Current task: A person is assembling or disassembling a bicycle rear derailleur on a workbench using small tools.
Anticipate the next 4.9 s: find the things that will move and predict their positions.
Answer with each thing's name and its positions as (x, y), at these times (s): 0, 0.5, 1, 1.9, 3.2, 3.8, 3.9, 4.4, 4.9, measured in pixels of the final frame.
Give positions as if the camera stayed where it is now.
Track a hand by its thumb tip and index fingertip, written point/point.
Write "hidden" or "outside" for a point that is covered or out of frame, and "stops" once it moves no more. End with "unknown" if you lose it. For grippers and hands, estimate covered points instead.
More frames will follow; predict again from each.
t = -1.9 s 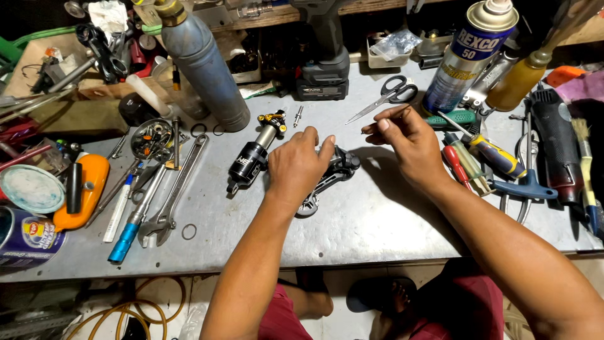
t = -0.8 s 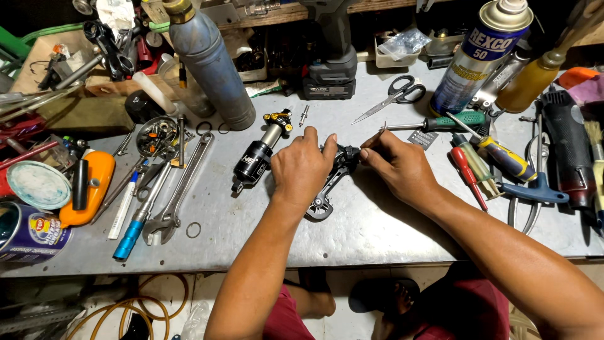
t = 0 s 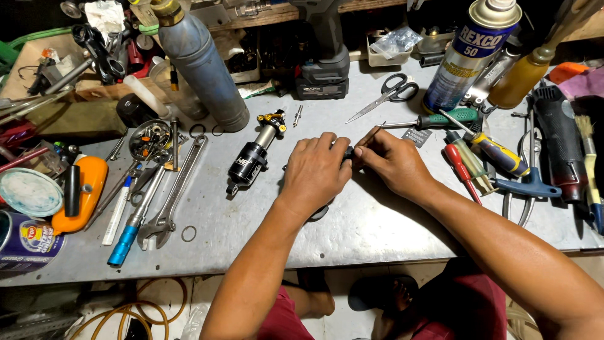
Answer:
small metal hex key: (370, 135) (368, 136) (371, 138) (370, 140) (365, 136) (366, 137) (366, 139) (368, 146) (366, 147)
left hand: (348, 160)/(345, 145) (351, 163)/(349, 159) (348, 163)/(348, 159) (345, 166)/(346, 155) (361, 148)/(360, 144) (356, 149)/(358, 146) (356, 149)/(359, 147) (359, 156)/(361, 155) (350, 154)/(353, 154)
right hand: (357, 150)/(358, 150) (358, 152)/(359, 150) (361, 151)/(363, 153) (358, 153)/(361, 153) (371, 135)/(368, 128) (368, 132)/(373, 125) (369, 132)/(376, 132) (373, 133)/(373, 126) (376, 141)/(369, 136)

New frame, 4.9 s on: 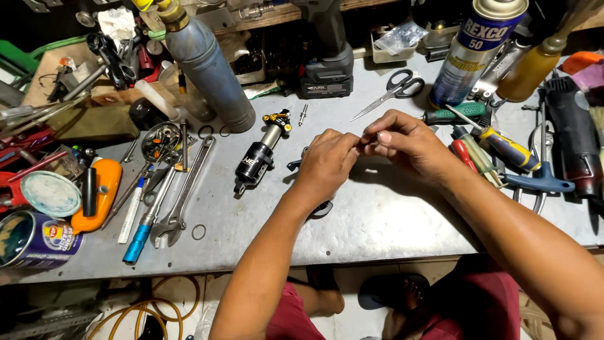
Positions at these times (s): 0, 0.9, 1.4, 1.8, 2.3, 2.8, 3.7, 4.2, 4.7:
black bicycle rear derailleur: (333, 171) (333, 171) (339, 170) (339, 165) (337, 167) (336, 166) (338, 187) (334, 192) (331, 190)
small metal hex key: (370, 144) (369, 145) (369, 161) (373, 142) (371, 160) (366, 157) (368, 180) (356, 186) (355, 192)
left hand: (355, 151)/(357, 151) (355, 152)/(359, 152) (346, 153)/(353, 149) (361, 160)/(363, 156) (360, 167)/(360, 167) (366, 170)/(363, 169) (360, 164)/(373, 165) (335, 200)/(348, 174) (350, 207)/(350, 172)
right hand: (380, 137)/(373, 132) (379, 136)/(369, 138) (376, 138)/(363, 137) (372, 149)/(378, 147) (374, 161)/(363, 159) (376, 147)/(361, 150) (366, 187)/(380, 195) (361, 185)/(355, 178) (363, 196)/(352, 185)

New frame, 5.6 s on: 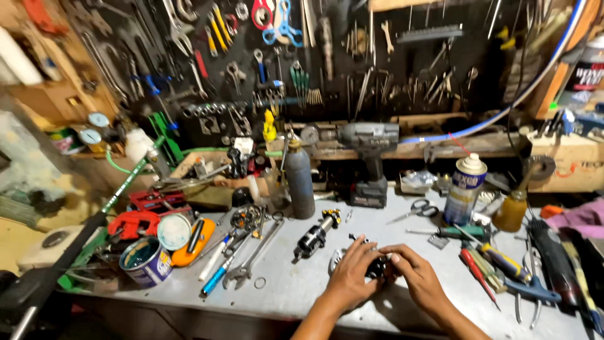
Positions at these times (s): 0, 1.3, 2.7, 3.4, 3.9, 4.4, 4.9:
black bicycle rear derailleur: (368, 264) (369, 268) (367, 266) (367, 265) (373, 280) (369, 279) (367, 279)
small metal hex key: (388, 257) (388, 271) (389, 267) (391, 267) (412, 300) (390, 286) (386, 284)
left hand: (384, 279)/(382, 253) (381, 286)/(383, 258) (384, 285)/(384, 256) (380, 281)/(384, 257) (377, 293)/(378, 271) (377, 312)/(382, 277) (373, 315)/(384, 279)
right hand: (392, 255)/(381, 254) (387, 267)/(397, 279) (389, 272)/(381, 268) (383, 271)/(378, 265) (421, 297)/(417, 287) (393, 296)/(387, 289) (389, 295)/(382, 288)

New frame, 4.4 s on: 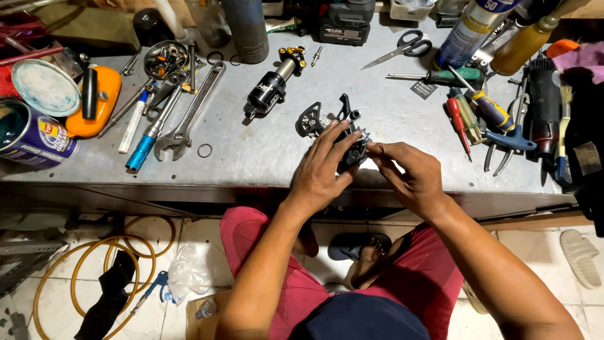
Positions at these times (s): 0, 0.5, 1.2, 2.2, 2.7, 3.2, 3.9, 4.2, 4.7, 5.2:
small metal hex key: (372, 145) (367, 144) (372, 141) (351, 143) (354, 148) (364, 153) (360, 146) stops
left hand: (348, 170)/(360, 133) (342, 173)/(361, 135) (358, 158)/(365, 148) (361, 158)/(358, 157) stops
right hand: (374, 156)/(368, 149) (369, 155)/(362, 148) (367, 148)/(370, 150) (354, 141)/(350, 144) (351, 159)/(352, 147) (379, 148)/(358, 150) (361, 142)/(349, 150) (371, 150)/(360, 153) (362, 142)/(349, 150) (378, 151)/(367, 153)

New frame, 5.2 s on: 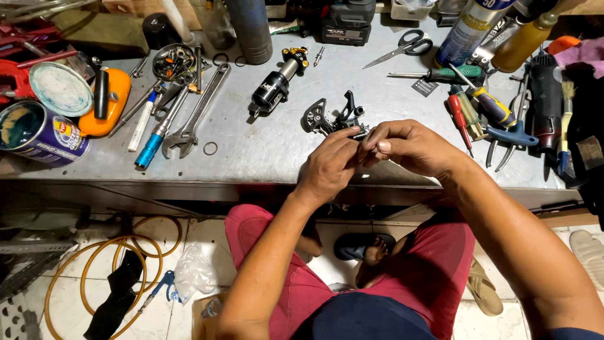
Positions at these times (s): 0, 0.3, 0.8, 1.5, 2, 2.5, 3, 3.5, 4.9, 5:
black bicycle rear derailleur: (341, 125) (340, 124) (341, 125) (349, 136) (356, 141) (359, 145) (356, 146) (359, 144) stops
small metal hex key: (364, 137) (362, 138) (360, 138) (370, 144) (386, 148) (392, 150) (378, 142) (387, 137) (387, 124) (389, 125)
left hand: (362, 155)/(365, 153) (360, 154)/(360, 153) (359, 155)/(362, 154) (344, 129)/(348, 116) (358, 137)/(337, 105) (370, 136)/(375, 125) (368, 137)/(371, 133) (370, 131)/(371, 126) (378, 134)/(383, 129) (379, 135)/(381, 130)
right hand: (380, 145)/(369, 147) (371, 148)/(361, 149) (357, 148)/(366, 146) (372, 147)/(375, 150) (388, 148)/(391, 151) (398, 149)/(398, 145) (381, 147)/(383, 142) (393, 138)/(392, 134) (402, 121)/(396, 118) (401, 122)/(396, 118)

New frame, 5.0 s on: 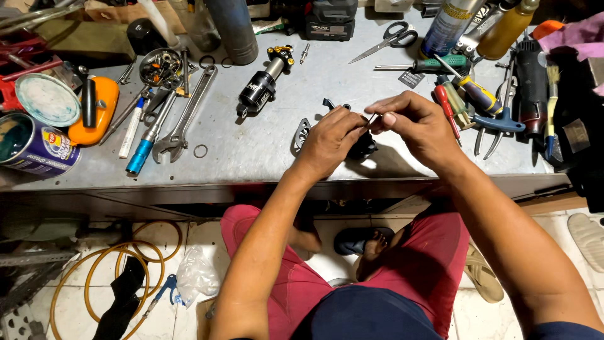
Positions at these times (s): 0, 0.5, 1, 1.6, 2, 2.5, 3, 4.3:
small metal hex key: (373, 119) (367, 118) (365, 119) (366, 117) (368, 124) (368, 125) (365, 132) (359, 141)
left hand: (365, 130)/(367, 124) (358, 129)/(361, 127) (362, 130)/(362, 127) (362, 133)/(361, 127) (360, 130)/(364, 127) (360, 132)/(361, 129) (349, 136)/(354, 118) (349, 143)/(355, 123)
right hand: (384, 116)/(380, 112) (391, 100)/(369, 106) (373, 104)/(365, 103) (369, 105)/(365, 108) (390, 117)/(377, 119) (383, 121)/(371, 119) (374, 130)/(366, 127) (363, 145)/(359, 144)

